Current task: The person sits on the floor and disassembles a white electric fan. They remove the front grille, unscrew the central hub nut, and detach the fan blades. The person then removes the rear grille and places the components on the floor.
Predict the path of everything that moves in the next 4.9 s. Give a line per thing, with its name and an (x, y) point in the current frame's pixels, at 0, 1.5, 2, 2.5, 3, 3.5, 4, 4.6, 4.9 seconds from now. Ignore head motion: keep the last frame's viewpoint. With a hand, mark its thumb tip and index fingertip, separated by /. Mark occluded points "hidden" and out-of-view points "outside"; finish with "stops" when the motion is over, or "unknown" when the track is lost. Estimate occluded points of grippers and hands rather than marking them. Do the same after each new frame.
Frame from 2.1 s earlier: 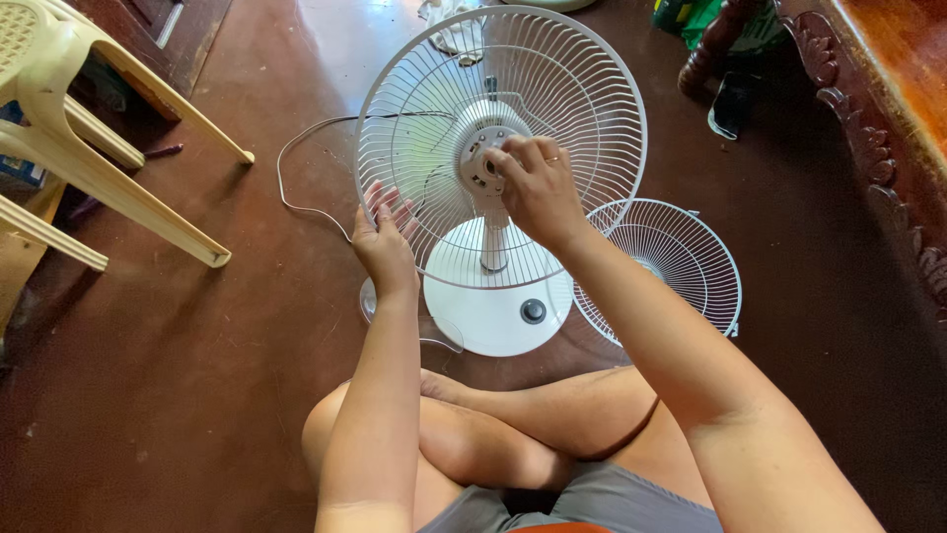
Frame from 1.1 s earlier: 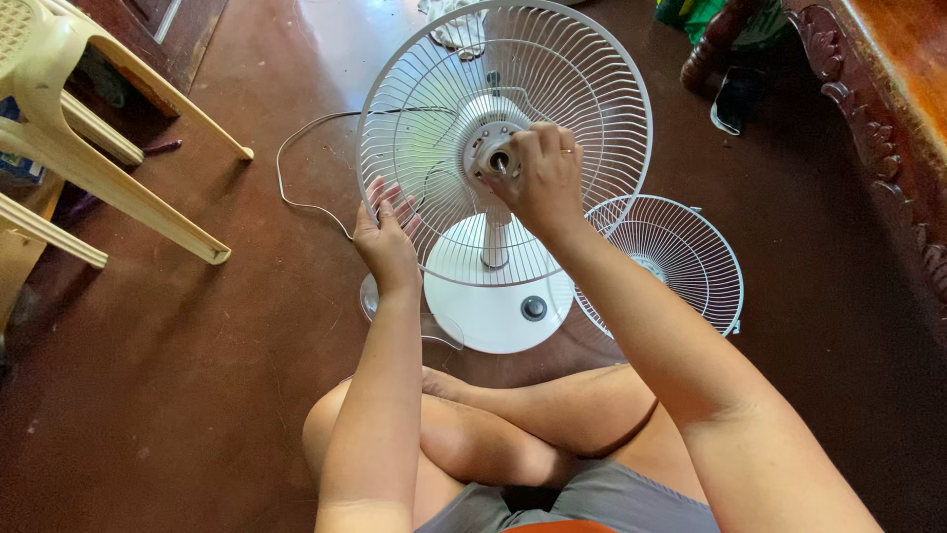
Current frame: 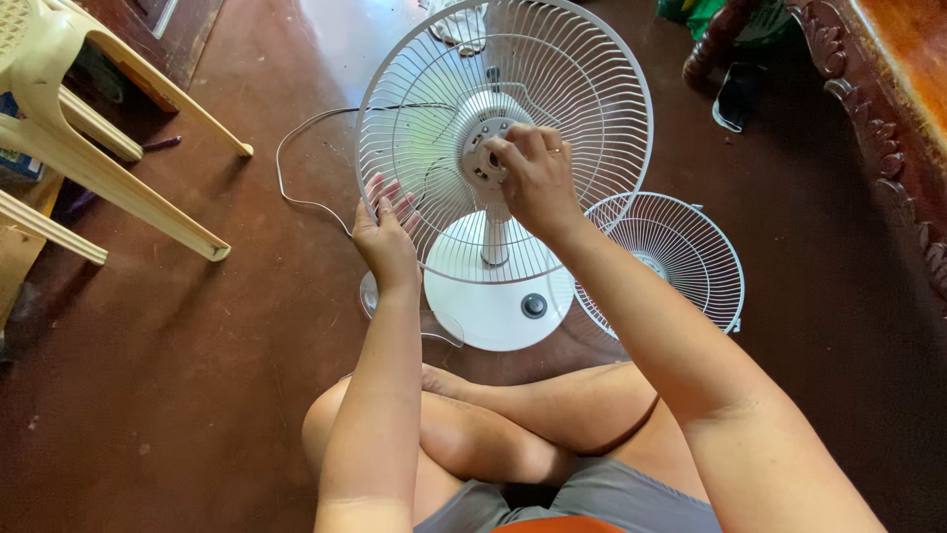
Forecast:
right hand: (512, 172)/(488, 141) (513, 176)/(499, 134) (486, 181)/(505, 136) (497, 182)/(501, 128) (497, 182)/(502, 136) (473, 182)/(514, 130) (499, 180)/(486, 145) (488, 179)/(505, 139) (509, 175)/(484, 145)

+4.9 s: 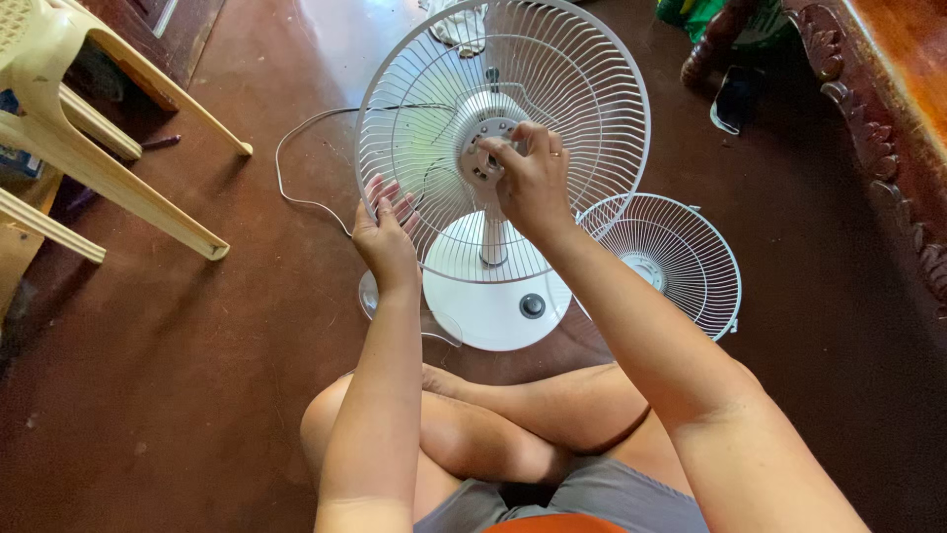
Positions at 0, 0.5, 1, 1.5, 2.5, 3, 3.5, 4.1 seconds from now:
right hand: (509, 176)/(484, 145) (503, 177)/(490, 145) (481, 180)/(512, 127) (506, 182)/(495, 143) (505, 178)/(491, 130) (494, 179)/(497, 136) (481, 186)/(503, 132) (499, 184)/(491, 136)

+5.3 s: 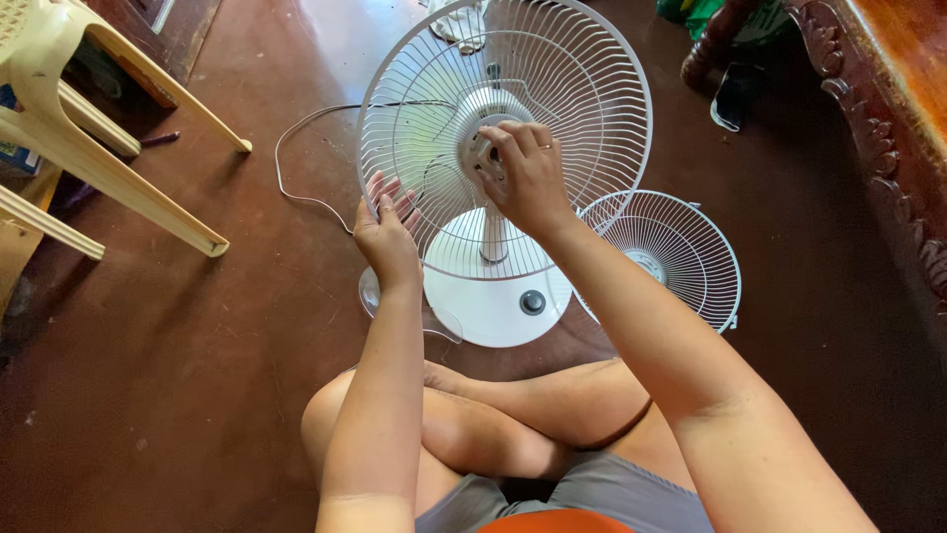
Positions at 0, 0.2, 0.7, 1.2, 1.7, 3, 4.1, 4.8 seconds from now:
right hand: (482, 177)/(485, 128) (482, 178)/(503, 124) (506, 174)/(492, 135) (487, 178)/(511, 132) (497, 177)/(490, 126) (490, 175)/(509, 134) (510, 170)/(490, 137) (506, 174)/(490, 143)

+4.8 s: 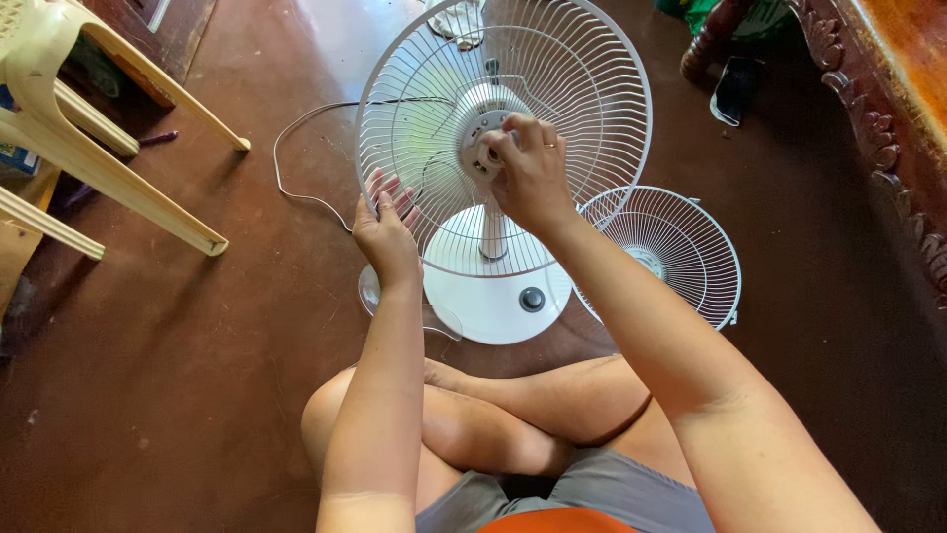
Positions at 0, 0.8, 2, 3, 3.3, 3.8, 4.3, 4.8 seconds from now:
white plastic hub nut: (497, 151) (499, 152) (499, 152) (500, 153) (499, 152) (501, 153) (504, 158) (498, 258)
right hand: (505, 171)/(488, 140) (492, 175)/(498, 133) (499, 161)/(480, 141) (505, 169)/(488, 132) (476, 175)/(519, 121) (495, 172)/(498, 128) (500, 182)/(499, 137) (502, 284)/(495, 233)

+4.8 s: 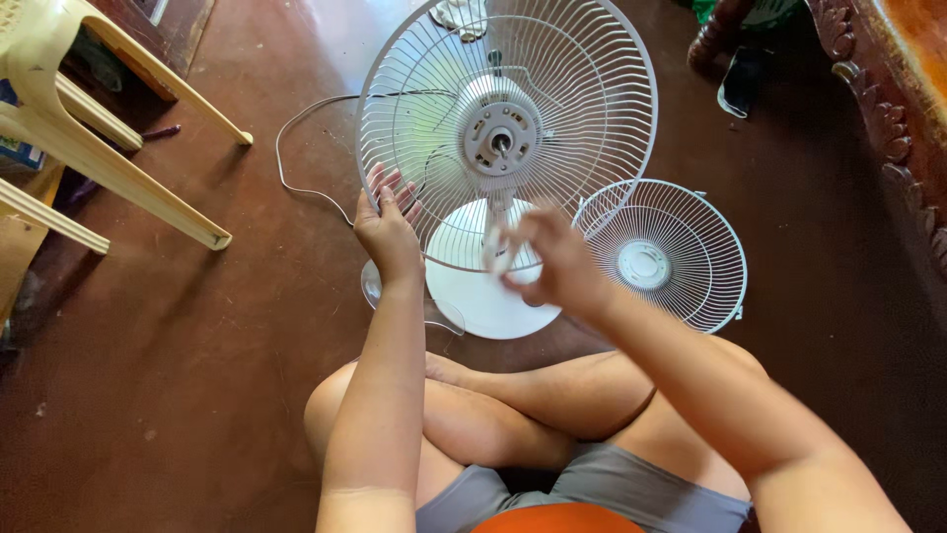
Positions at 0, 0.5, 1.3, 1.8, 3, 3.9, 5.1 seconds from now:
white rear fan grille with open hub: (505, 132) (511, 129) (514, 133) (513, 133) (497, 163) (312, 202) (389, 236)
white plastic hub nut: (502, 255) (478, 294) (495, 296) stops
left hand: (383, 186)/(383, 162) (388, 185)/(389, 164) (390, 187)/(393, 166) (391, 188)/(391, 166) (348, 231)/(352, 204) (239, 271)/(230, 256) (332, 285)/(337, 282)
right hand: (505, 279)/(499, 228) (481, 307)/(479, 279) (500, 299)/(498, 288) (537, 271)/(532, 261) (659, 230)/(659, 186) (569, 305)/(551, 283) (562, 313)/(554, 306)

